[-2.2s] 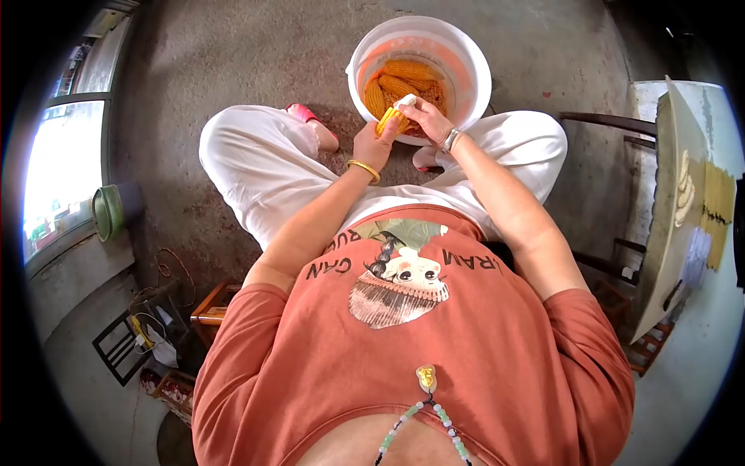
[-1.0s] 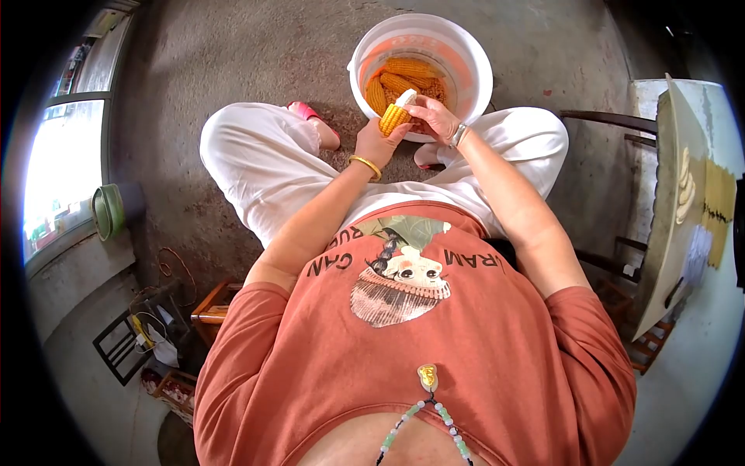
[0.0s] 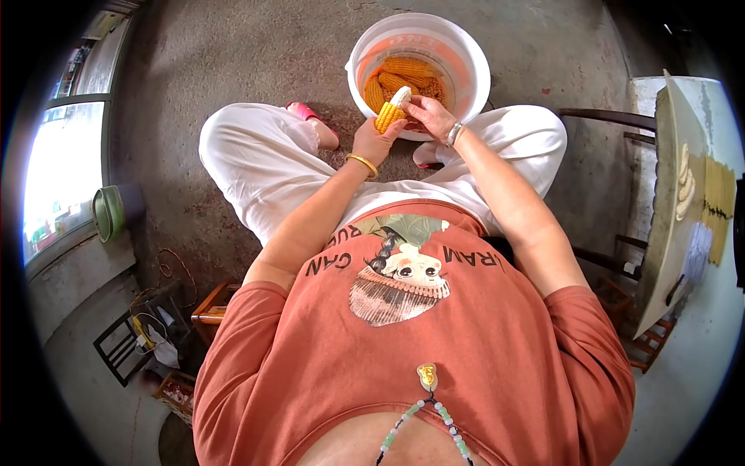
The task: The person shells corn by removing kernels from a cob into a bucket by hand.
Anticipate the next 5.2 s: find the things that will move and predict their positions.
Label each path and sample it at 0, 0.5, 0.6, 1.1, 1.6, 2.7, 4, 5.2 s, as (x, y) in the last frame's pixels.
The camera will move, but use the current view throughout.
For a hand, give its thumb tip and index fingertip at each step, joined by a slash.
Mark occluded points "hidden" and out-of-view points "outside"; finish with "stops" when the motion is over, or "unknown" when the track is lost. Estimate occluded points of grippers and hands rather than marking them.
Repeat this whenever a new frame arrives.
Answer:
left hand: (403, 123)/(390, 128) (406, 125)/(384, 128) (405, 124)/(385, 127) (403, 127)/(376, 122) (404, 128)/(376, 122) (405, 129)/(377, 123) (405, 127)/(397, 132) (408, 128)/(394, 128)

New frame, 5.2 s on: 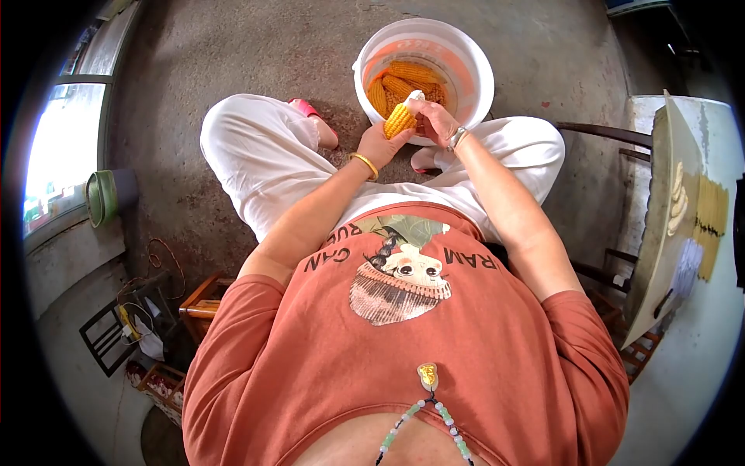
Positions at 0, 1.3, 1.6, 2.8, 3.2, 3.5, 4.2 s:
partly shelled yellow corn cob: (403, 114) (400, 112) (400, 113) (401, 117) (401, 114) (388, 109) (393, 111)
left hand: (412, 132)/(398, 131) (410, 131)/(387, 130) (410, 131)/(386, 129) (409, 137)/(383, 130) (408, 135)/(383, 128) (398, 128)/(373, 124) (400, 130)/(381, 126)
right hand: (411, 102)/(403, 107) (410, 106)/(401, 106) (412, 103)/(403, 105) (408, 104)/(400, 110) (408, 107)/(401, 112) (416, 111)/(411, 107) (451, 130)/(461, 149)

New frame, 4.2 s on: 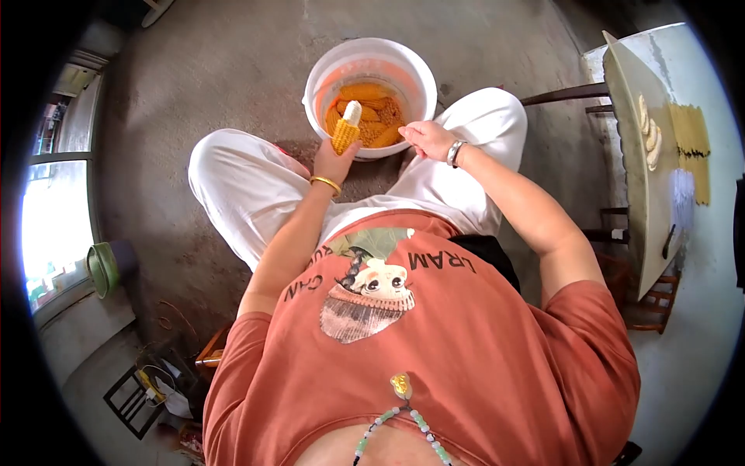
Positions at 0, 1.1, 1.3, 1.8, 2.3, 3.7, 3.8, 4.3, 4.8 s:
left hand: (358, 144)/(341, 145) (370, 144)/(353, 144) (371, 143)/(354, 141) (369, 142)/(361, 147) (367, 135)/(346, 142) (368, 141)/(351, 152) (368, 141)/(351, 151) (366, 141)/(350, 151) (367, 140)/(356, 154)
right hand: (401, 130)/(415, 145) (353, 114)/(357, 114) (352, 114)/(356, 112) (354, 117)/(352, 110) (342, 107)/(345, 102) (356, 113)/(352, 106) stops

